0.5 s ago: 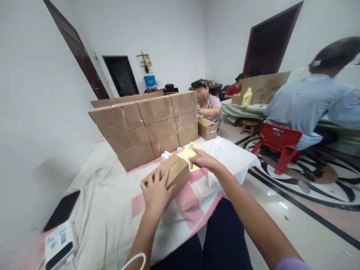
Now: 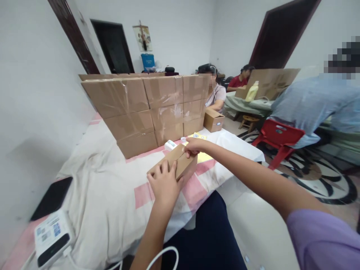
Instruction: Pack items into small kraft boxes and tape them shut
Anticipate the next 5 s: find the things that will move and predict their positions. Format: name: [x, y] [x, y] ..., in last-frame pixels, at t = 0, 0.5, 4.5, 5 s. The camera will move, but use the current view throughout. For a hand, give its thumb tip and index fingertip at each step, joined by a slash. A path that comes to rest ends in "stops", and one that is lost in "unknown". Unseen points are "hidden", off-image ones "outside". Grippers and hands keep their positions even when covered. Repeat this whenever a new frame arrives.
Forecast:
small kraft box: [175, 167] [181, 167] [219, 128] [219, 128]
small kraft box: hidden hidden [31, 144] [153, 168]
pink wet wipes pack: hidden [106, 136] hidden [72, 155]
right hand: [185, 152]/[184, 149] [195, 155]/[193, 146] [87, 142]/[94, 147] [184, 150]/[185, 149]

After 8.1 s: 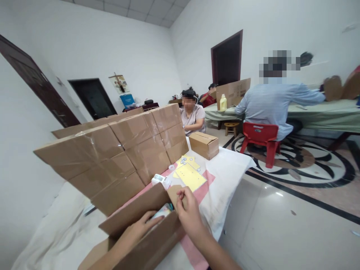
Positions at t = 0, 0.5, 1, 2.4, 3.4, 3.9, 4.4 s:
small kraft box: [141, 232] [142, 228] [136, 235] [144, 227] [150, 217] [150, 215] [149, 219]
pink wet wipes pack: [162, 213] [158, 213] [141, 222] hidden hidden hidden hidden
left hand: [149, 230]/[162, 217] [155, 227]/[154, 230] unknown
right hand: [179, 198]/[177, 196] [174, 209]/[166, 204] [164, 216]/[161, 215] [164, 194]/[159, 183] [167, 172]/[164, 175] unknown

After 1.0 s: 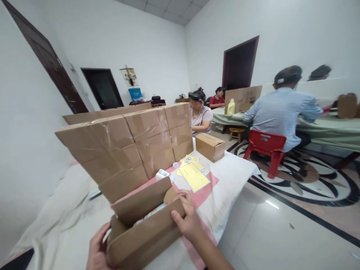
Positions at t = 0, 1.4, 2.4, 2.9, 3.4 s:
small kraft box: [145, 225] [151, 219] [156, 211] [156, 209] [154, 213]
right hand: [172, 211]/[169, 210] [172, 190]/[168, 178] [173, 169]/[170, 172] unknown

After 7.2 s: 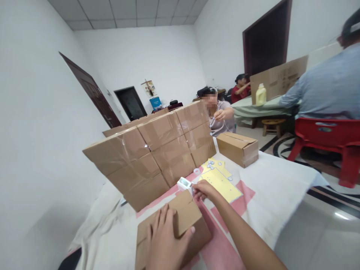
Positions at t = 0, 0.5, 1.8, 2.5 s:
small kraft box: [173, 231] [173, 224] [173, 237] [175, 253]
left hand: [186, 229]/[176, 215] [191, 203]/[182, 205] [184, 200]/[181, 202] [182, 218]/[173, 204]
right hand: [193, 186]/[195, 191] [196, 189]/[197, 190] [198, 183]/[200, 184] [175, 204]/[176, 206]

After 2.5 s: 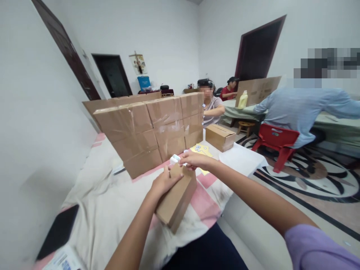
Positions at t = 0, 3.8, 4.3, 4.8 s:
small kraft box: [175, 195] [183, 191] [190, 164] [192, 170]
left hand: [182, 174]/[173, 168] [190, 168]/[185, 169] [183, 168]/[178, 169] unknown

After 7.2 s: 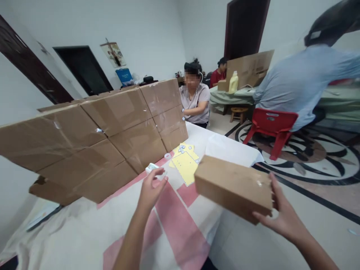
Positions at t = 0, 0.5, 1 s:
small kraft box: [233, 187] [204, 130] [183, 127]
left hand: [166, 178]/[165, 172] [177, 186]/[177, 186] [164, 179]/[163, 186]
right hand: [250, 207]/[267, 172] [205, 138]/[221, 124] [168, 161]/[173, 147]

